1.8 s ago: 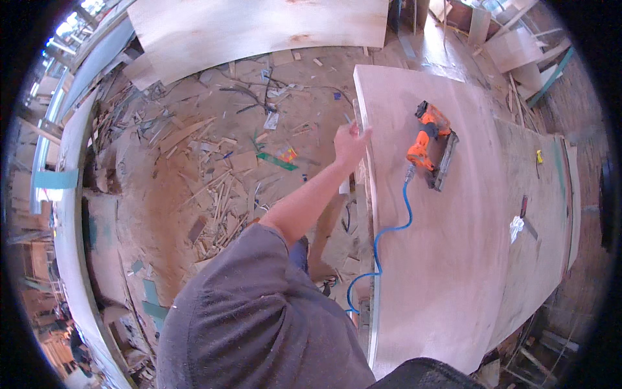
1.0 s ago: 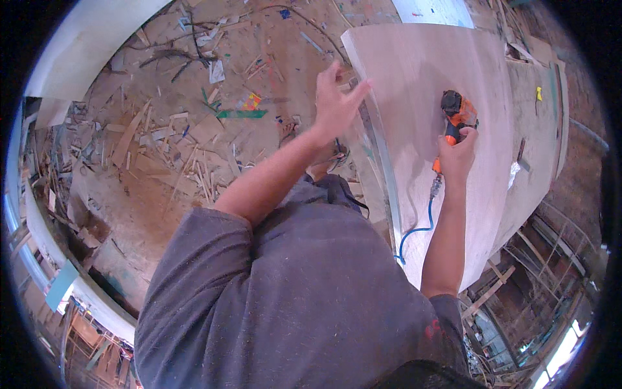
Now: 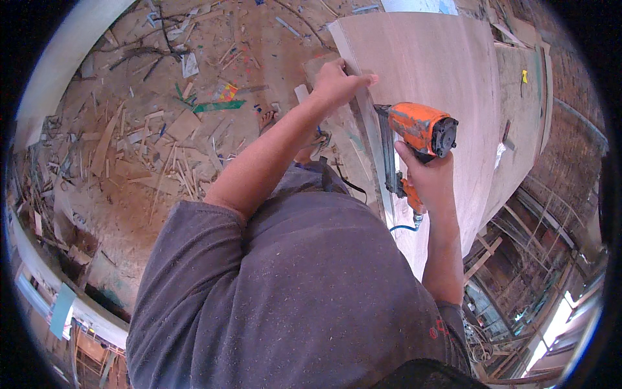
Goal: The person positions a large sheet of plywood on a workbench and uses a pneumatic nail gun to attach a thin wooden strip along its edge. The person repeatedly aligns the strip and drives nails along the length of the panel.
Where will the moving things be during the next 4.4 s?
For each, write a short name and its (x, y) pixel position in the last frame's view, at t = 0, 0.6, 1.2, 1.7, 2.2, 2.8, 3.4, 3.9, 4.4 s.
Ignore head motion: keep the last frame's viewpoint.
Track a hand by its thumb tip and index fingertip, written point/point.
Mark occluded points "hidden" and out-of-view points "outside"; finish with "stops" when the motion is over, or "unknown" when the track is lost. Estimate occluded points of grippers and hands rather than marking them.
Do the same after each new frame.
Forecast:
orange pneumatic nail gun: (416, 144) (414, 141) (414, 133) (411, 102) (407, 84) (410, 85) (468, 146) (452, 163) (453, 180)
left hand: (374, 80)/(359, 73) (373, 81)/(356, 72) (354, 34)/(342, 38) (354, 30)/(339, 38) (350, 25)/(339, 33) (350, 28)/(338, 38) (327, 44)/(311, 50) (384, 196)/(373, 172) (390, 197)/(380, 177)
right hand: (398, 148)/(406, 140) (399, 143)/(407, 141) (398, 137)/(407, 129) (393, 103)/(404, 104) (391, 84)/(404, 89) (392, 87)/(402, 85) (456, 154)/(473, 146) (435, 171)/(461, 158) (464, 193)/(473, 191)

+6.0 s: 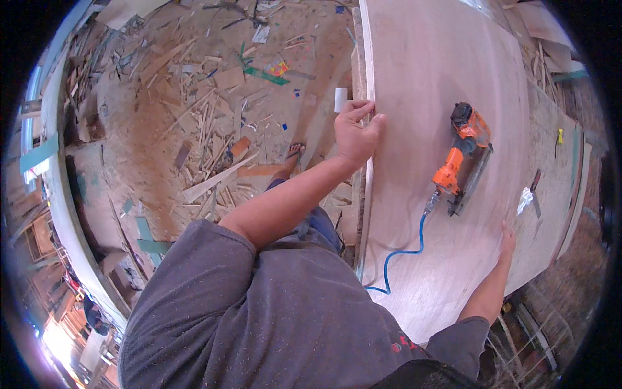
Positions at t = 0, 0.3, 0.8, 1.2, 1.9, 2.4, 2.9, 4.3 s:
orange pneumatic nail gun: (465, 152) (465, 152) (468, 141) (477, 133) (403, 36) (404, 39) (404, 45) (409, 98)
left hand: (382, 118)/(375, 104) (381, 113)/(375, 99) (381, 118)/(368, 108) (383, 136)/(363, 119) stops
right hand: (501, 222)/(511, 228) (499, 226)/(509, 231) (444, 159)/(463, 163) (459, 143)/(481, 145) (397, 65)/(410, 71) (396, 70)/(408, 72) (397, 76)/(409, 79) (397, 127)/(411, 122)

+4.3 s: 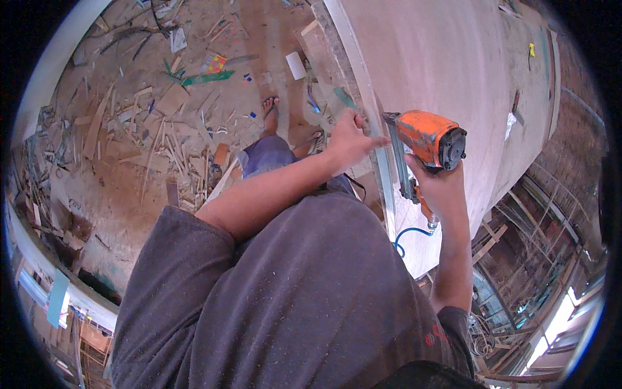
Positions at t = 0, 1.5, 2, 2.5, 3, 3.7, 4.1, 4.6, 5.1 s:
orange pneumatic nail gun: (424, 152) (443, 178) (468, 131) (466, 139) stops
left hand: (384, 143)/(358, 126) (378, 148)/(372, 139) (374, 142)/(368, 139) (364, 139)/(363, 137) (364, 149)/(363, 144) (368, 148)/(367, 141) (372, 151)/(367, 144) (366, 125)/(371, 123) (370, 131)/(370, 133)
right hand: (409, 159)/(416, 142) (431, 180)/(437, 169) (453, 139)/(475, 129) (486, 162)/(492, 158) (495, 130)/(493, 134) (497, 126)/(495, 127) (498, 128)/(495, 126) (498, 135)/(504, 134) (462, 160)/(471, 152)

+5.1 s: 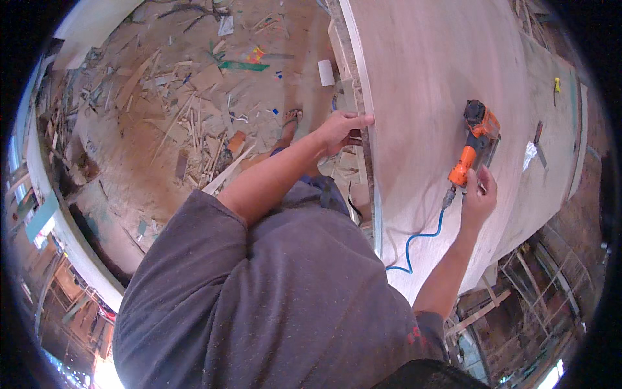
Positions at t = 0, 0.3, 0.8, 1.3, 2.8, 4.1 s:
orange pneumatic nail gun: (478, 139) (477, 137) (436, 180) (407, 161) (406, 174) (405, 232)
left hand: (370, 117)/(372, 124) (372, 120)/(371, 128) (379, 95)/(364, 86) (379, 105)/(367, 87) (377, 104)/(366, 89) (378, 160)/(393, 162)
right hand: (471, 171)/(482, 167) (461, 144)/(483, 146) (423, 187)/(432, 186) (391, 167)/(403, 163) (389, 179)/(405, 175) (389, 230)/(401, 223)

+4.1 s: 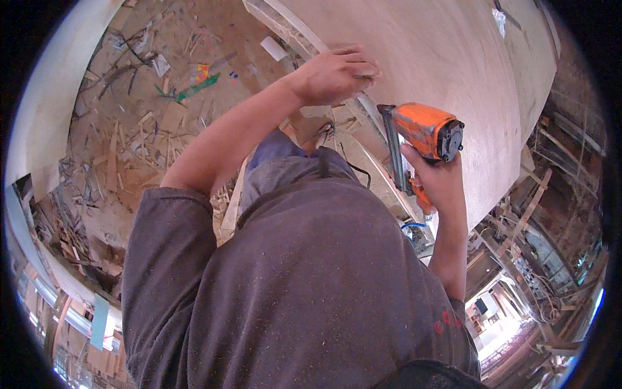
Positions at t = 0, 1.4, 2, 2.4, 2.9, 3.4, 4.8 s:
orange pneumatic nail gun: (421, 143) (412, 132) (475, 141) (470, 115) (470, 117) (478, 157) (454, 128)
left hand: (357, 90)/(372, 84) (323, 32)/(281, 13) (323, 48)/(290, 34) (386, 143)/(362, 116) (401, 162)/(379, 133) (369, 125)/(377, 106) (407, 174)/(392, 152)
right hand: (404, 150)/(414, 138) (397, 136)/(409, 122) (462, 145)/(473, 138) (460, 131)/(486, 115) (458, 135)/(483, 117) (470, 167)/(473, 159) (499, 104)/(508, 99)

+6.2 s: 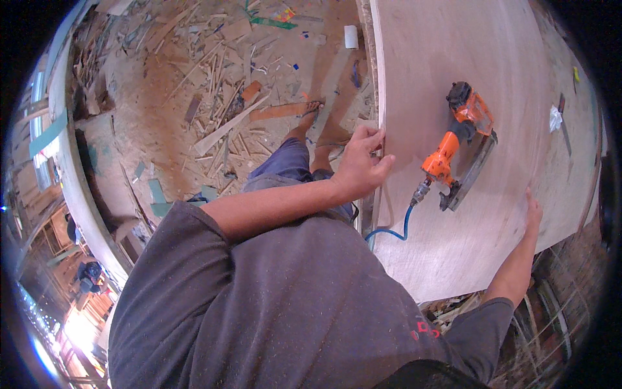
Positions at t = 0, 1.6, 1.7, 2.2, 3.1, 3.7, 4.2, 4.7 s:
orange pneumatic nail gun: (462, 139) (423, 144) (420, 141) (411, 130) (412, 139) (476, 226) (471, 205) (471, 205)
left hand: (392, 157)/(385, 132) (388, 84)/(383, 74) (388, 85)/(382, 74) (391, 85)/(382, 75) (390, 85)/(381, 75) (388, 81)/(380, 70) (380, 193)/(380, 158) (379, 192)/(375, 158)
right hand: (526, 188)/(529, 195) (402, 141)/(422, 147) (399, 136)/(419, 142) (391, 124)/(413, 130) (392, 134)/(411, 137) (463, 217)/(478, 218) (464, 229)/(485, 231) (467, 261)/(479, 263)

